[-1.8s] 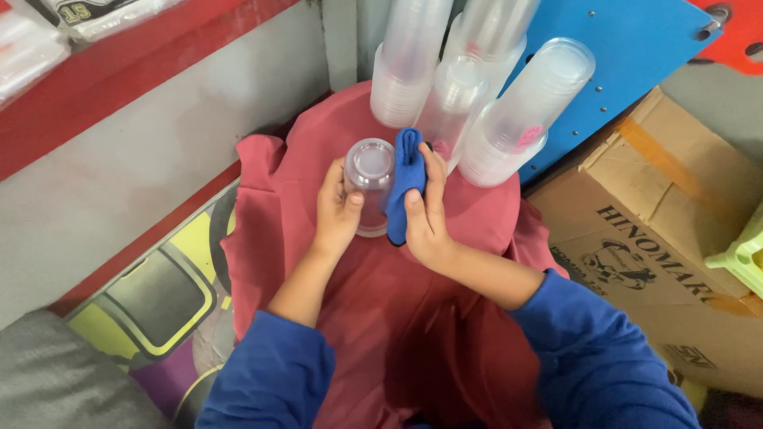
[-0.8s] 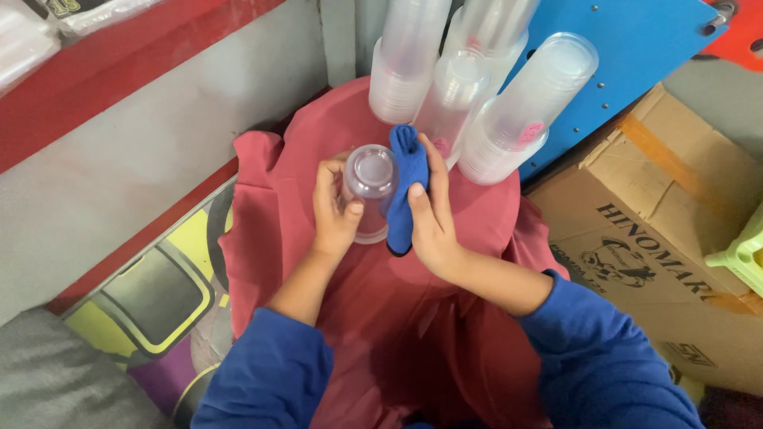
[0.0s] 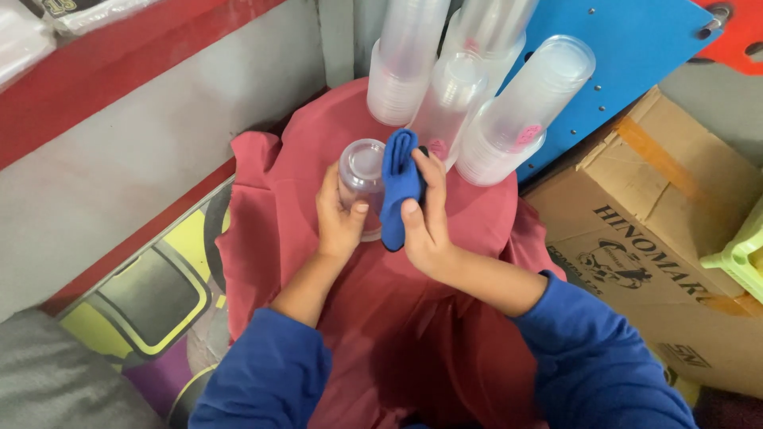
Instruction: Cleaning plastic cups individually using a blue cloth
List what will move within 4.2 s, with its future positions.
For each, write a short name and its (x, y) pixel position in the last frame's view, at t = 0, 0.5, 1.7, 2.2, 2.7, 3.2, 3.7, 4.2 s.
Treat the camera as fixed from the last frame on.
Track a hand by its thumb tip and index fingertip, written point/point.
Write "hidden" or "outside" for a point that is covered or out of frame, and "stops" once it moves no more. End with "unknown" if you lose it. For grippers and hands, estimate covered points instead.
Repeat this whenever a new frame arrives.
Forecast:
left hand: (367, 205)/(355, 156) (333, 189)/(356, 168) (377, 210)/(366, 170) (365, 217)/(354, 155) (364, 202)/(357, 168) (335, 197)/(345, 136) (380, 202)/(353, 165) (333, 188)/(348, 152)
right hand: (410, 200)/(420, 152) (406, 180)/(414, 141) (414, 209)/(429, 161) (401, 192)/(415, 149) (408, 191)/(427, 144) (395, 193)/(412, 151) (419, 182)/(431, 136) (411, 175)/(415, 137)

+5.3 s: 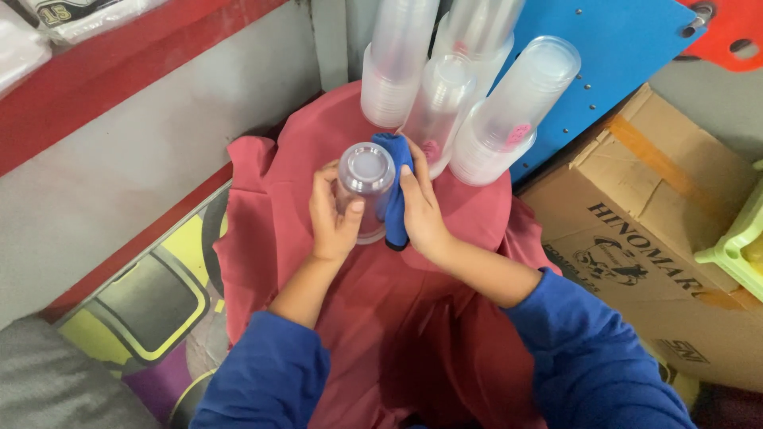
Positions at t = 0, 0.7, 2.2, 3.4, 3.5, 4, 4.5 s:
clear plastic cup: (366, 191) (363, 187) (364, 194) (362, 187) (361, 188) (363, 213) (363, 213)
blue cloth with black trim: (397, 188) (396, 187) (402, 187) (394, 187) (396, 186) (357, 163) (352, 154)
left hand: (359, 201)/(345, 172) (352, 202)/(345, 153) (379, 214)/(345, 175) (338, 201)/(334, 152) (341, 201)/(340, 154) (335, 203)/(340, 155) (338, 200)/(338, 161)
right hand: (407, 169)/(401, 135) (403, 181)/(408, 142) (411, 188)/(420, 143) (401, 174)/(399, 138) (404, 182)/(408, 139) (358, 189)/(336, 153) (350, 175)/(335, 146)

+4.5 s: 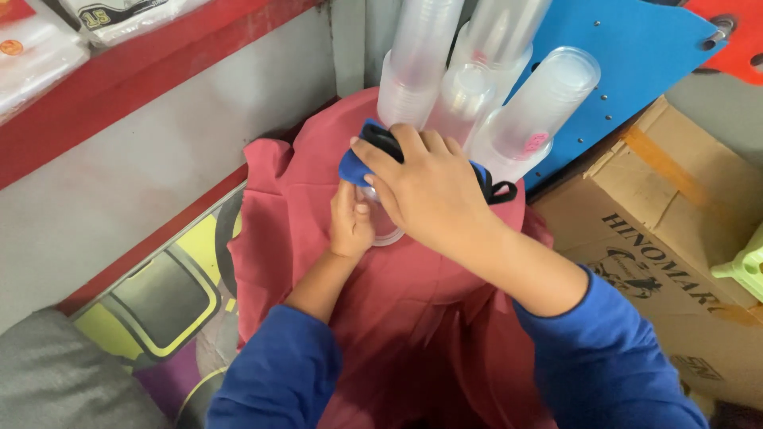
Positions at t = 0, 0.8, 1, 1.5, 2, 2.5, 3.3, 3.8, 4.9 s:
clear plastic cup: (379, 214) (385, 208) (381, 210) (383, 211) (378, 213) (379, 226) (376, 228) (380, 203) (311, 172)
blue cloth with black trim: (376, 155) (386, 145) (387, 159) (384, 156) (382, 157) (388, 176) (388, 173) (384, 158) (398, 174)
left hand: (356, 201)/(356, 163) (360, 205)/(366, 160) (358, 207)/(366, 161) (360, 208)/(365, 161) (361, 211)/(361, 163) (368, 200)/(375, 167) (362, 205)/(370, 162) (400, 222)/(363, 163) (290, 188)/(305, 161)
right hand: (373, 175)/(359, 147) (386, 158)/(379, 128) (390, 178)/(382, 152) (388, 170)/(381, 151) (383, 176)/(378, 156) (392, 194)/(382, 177) (383, 191)/(378, 172) (386, 155)/(369, 124) (397, 176)/(408, 144)

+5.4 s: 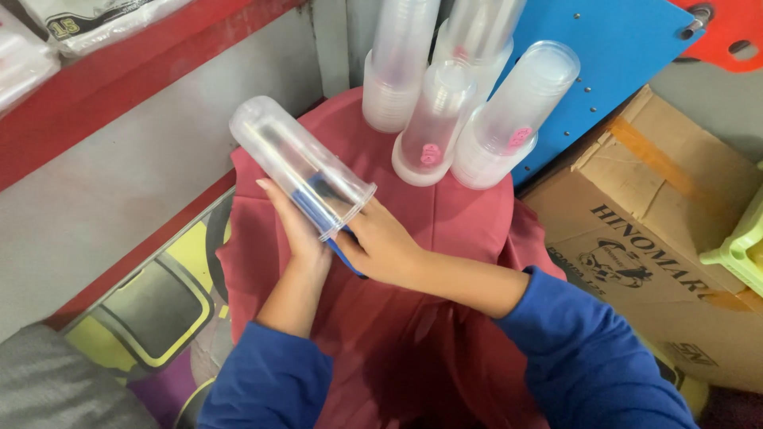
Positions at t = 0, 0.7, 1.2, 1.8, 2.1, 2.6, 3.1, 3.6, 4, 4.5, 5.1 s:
clear plastic cup: (302, 167) (346, 178) (361, 175) (309, 179) (331, 186) (353, 163) (332, 186) (336, 176) (333, 187) (335, 186) (342, 178)
blue cloth with black trim: (324, 217) (328, 197) (340, 199) (329, 219) (332, 216) (346, 191) (319, 197) (333, 211) (311, 192) (333, 224) (312, 189)
left hand: (253, 179)/(291, 151) (352, 192)/(331, 161) (355, 202)/(346, 170) (307, 193)/(336, 172) (328, 203)/(341, 172) (326, 199)/(332, 172) (330, 205)/(340, 173) (298, 183)/(348, 178) (326, 201)/(336, 180) (287, 182)/(349, 198) (341, 194)/(345, 161)
right hand: (327, 235)/(312, 200) (340, 208)/(327, 169) (334, 204)/(318, 159) (334, 228)/(310, 191) (342, 210)/(341, 176) (354, 205)/(340, 159) (354, 191)/(356, 166) (345, 201)/(346, 181) (331, 198)/(339, 169) (324, 211)/(342, 169) (337, 209)/(332, 174)

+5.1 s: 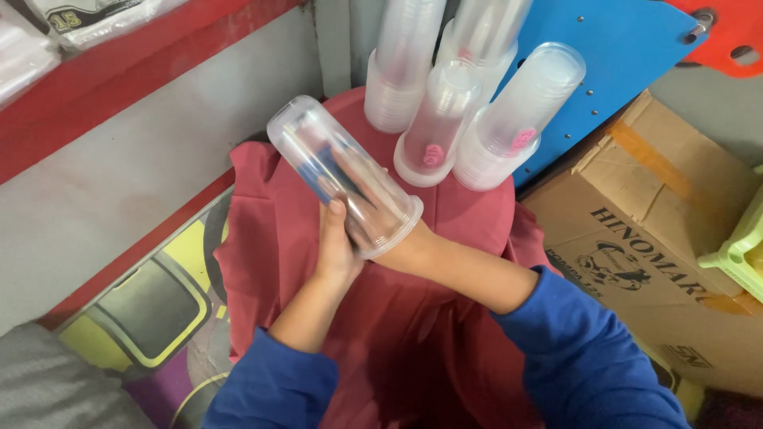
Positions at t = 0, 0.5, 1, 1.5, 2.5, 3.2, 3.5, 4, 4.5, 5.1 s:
clear plastic cup: (345, 176) (298, 158) (276, 190) (368, 233) (329, 149) (342, 115) (359, 101) (338, 103) (333, 104) (317, 98)
blue cloth with black trim: (328, 185) (363, 223) (369, 204) (369, 204) (445, 230) stops
short stack of clear cups: (439, 123) (439, 123) (439, 123) (439, 123) (439, 123) (439, 123) (438, 121) (413, 130) (409, 127) (418, 121)
left hand: (343, 192)/(347, 160) (273, 162)/(306, 158) (312, 204)/(256, 174) (324, 234)/(329, 226) (330, 186)/(296, 146) (349, 170)/(295, 119) (354, 158)/(311, 108) (347, 150)/(300, 105) (350, 150)/(298, 103) (345, 163)/(284, 102)
right hand: (340, 208)/(335, 172) (358, 194)/(345, 177) (375, 176)/(355, 152) (381, 158)/(357, 172) (349, 244)/(368, 151) (419, 135)/(441, 102) (429, 132)/(480, 75) (391, 172)/(439, 96) (394, 179)/(418, 130) (394, 176)/(422, 134)

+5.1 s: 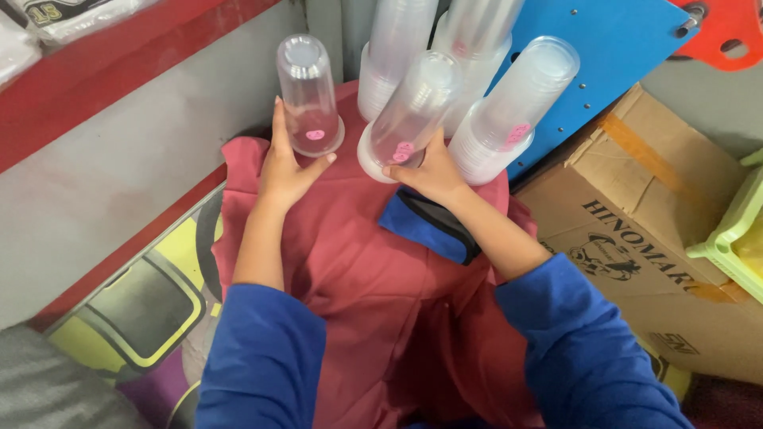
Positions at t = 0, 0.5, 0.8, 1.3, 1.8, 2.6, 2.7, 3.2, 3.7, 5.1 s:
clear plastic cup: (309, 95) (323, 119) (323, 119) (323, 119) hidden hidden hidden hidden hidden hidden
short stack of clear cups: (411, 117) (421, 108) (406, 52) (326, 59) (325, 92) (329, 87) (329, 87) (331, 87) (351, 64) (351, 64)
thick stack of clear cups: (515, 111) (515, 111) (515, 111) (515, 111) (515, 111) (509, 113) (490, 123) (399, 131) (354, 139) (298, 141)
left hand: (337, 160)/(275, 98) (294, 146)/(282, 125) (283, 147)/(280, 131) (278, 143)/(278, 147) (343, 161)/(285, 99) (346, 152)/(297, 105) (345, 154)/(299, 107) (341, 154)/(292, 107) (366, 209)/(321, 119) (319, 192)/(267, 117)
right hand: (388, 172)/(415, 129) (392, 164)/(421, 123) (344, 112)/(358, 111) (321, 130)/(358, 53) (319, 149)/(344, 82) (473, 184)/(518, 121) (465, 190)/(502, 129) (408, 199)/(426, 118) (378, 208)/(394, 138) (346, 198)/(344, 151)

